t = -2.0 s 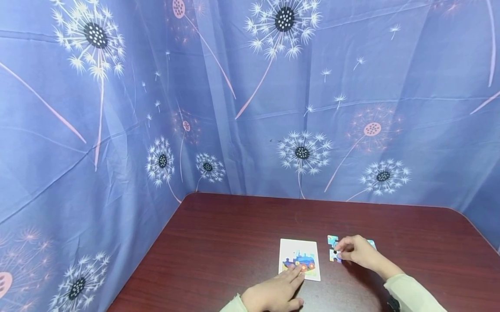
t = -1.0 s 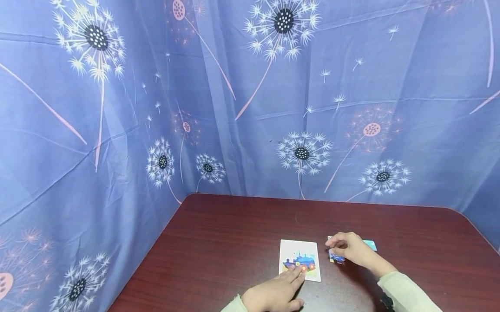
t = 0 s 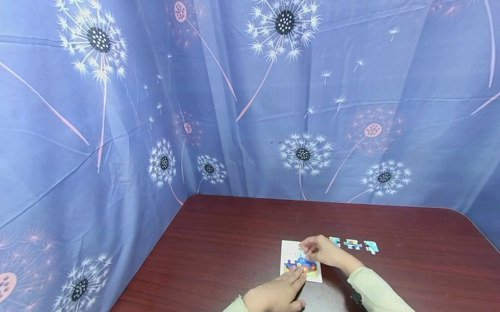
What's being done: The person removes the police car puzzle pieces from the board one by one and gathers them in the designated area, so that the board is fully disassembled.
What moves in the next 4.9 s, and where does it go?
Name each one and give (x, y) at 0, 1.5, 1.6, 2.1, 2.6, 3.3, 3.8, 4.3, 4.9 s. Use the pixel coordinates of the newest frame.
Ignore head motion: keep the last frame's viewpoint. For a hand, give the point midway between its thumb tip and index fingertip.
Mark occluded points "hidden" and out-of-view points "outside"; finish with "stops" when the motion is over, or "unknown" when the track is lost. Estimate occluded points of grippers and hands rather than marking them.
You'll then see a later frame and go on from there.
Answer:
blue center puzzle piece: (301, 260) (301, 258) (302, 257) (313, 251) (329, 249) (350, 252) (357, 258) stops
right hand: (305, 253) (303, 250) (304, 248) (316, 244) (333, 242) (354, 246) (361, 252) stops

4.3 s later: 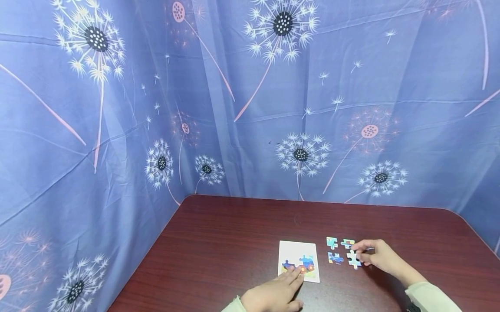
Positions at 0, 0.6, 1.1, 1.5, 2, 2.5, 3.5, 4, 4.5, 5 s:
blue edge puzzle piece: (307, 261) (307, 261) (307, 261) (307, 261) (307, 261) (308, 260) (307, 260) (307, 260) (313, 254) (334, 248)
right hand: (357, 254) (358, 254) (352, 251) (327, 249) (312, 254) (311, 258) (310, 258) (311, 256) (316, 249) (336, 243)

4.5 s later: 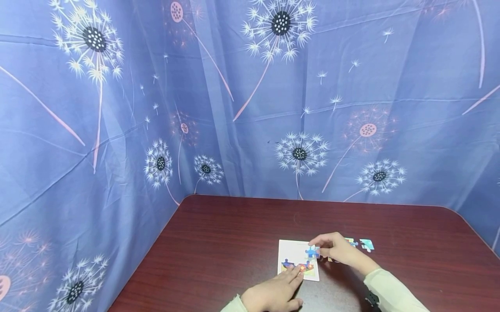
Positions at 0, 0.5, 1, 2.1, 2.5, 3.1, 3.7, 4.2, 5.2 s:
blue edge puzzle piece: (312, 252) (334, 246) (358, 249) (371, 260) stops
right hand: (315, 248) (335, 242) (361, 246) (376, 256) (376, 257) (367, 246) (326, 244) (299, 249) (290, 263)

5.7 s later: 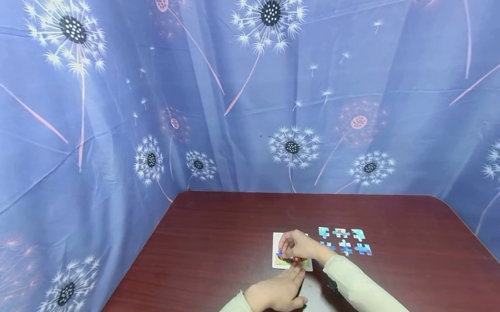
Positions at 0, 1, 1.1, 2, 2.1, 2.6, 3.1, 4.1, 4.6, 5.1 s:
purple and yellow corner puzzle piece: (281, 257) (317, 247) (321, 248) (330, 261) stops
right hand: (285, 253) (320, 241) (324, 242) (331, 256) (330, 256) (330, 257) (319, 248) (293, 255) stops

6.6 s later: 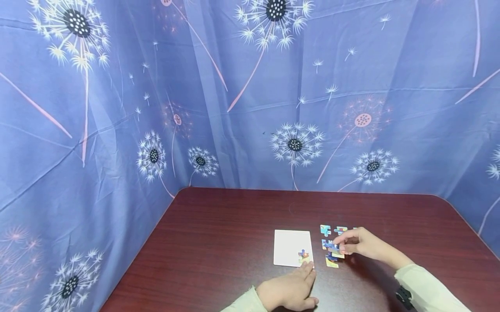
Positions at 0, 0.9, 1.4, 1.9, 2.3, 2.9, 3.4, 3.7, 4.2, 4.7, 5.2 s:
purple, red and yellow edge puzzle piece: (337, 250) (351, 263) stops
red and yellow corner puzzle piece: (304, 256) (304, 256) (304, 256) (304, 256) (304, 256) (304, 256) (305, 257) (305, 257) (305, 255) (305, 256) (316, 251)
left hand: (320, 287) (321, 288) (320, 287) (317, 283) (309, 272) (291, 255) (284, 249) stops
right hand: (340, 246) (353, 258) (351, 258) (343, 252) (333, 248) (313, 247) (306, 254) (306, 257) (307, 257) (308, 252) (319, 246)

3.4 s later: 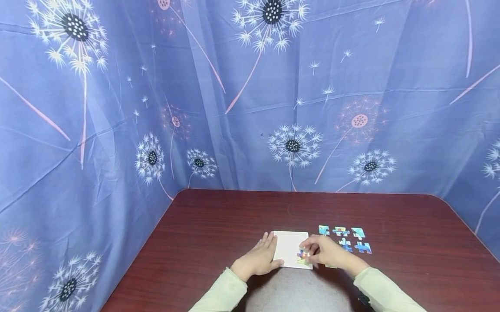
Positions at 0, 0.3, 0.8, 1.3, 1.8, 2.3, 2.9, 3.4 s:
red and yellow corner puzzle piece: (303, 257) (303, 257) (303, 255) (303, 256) (314, 251) (341, 250) (366, 260) (369, 264)
right hand: (305, 254) (305, 258) (306, 257) (306, 253) (317, 247) (344, 245) (368, 252) (372, 259)

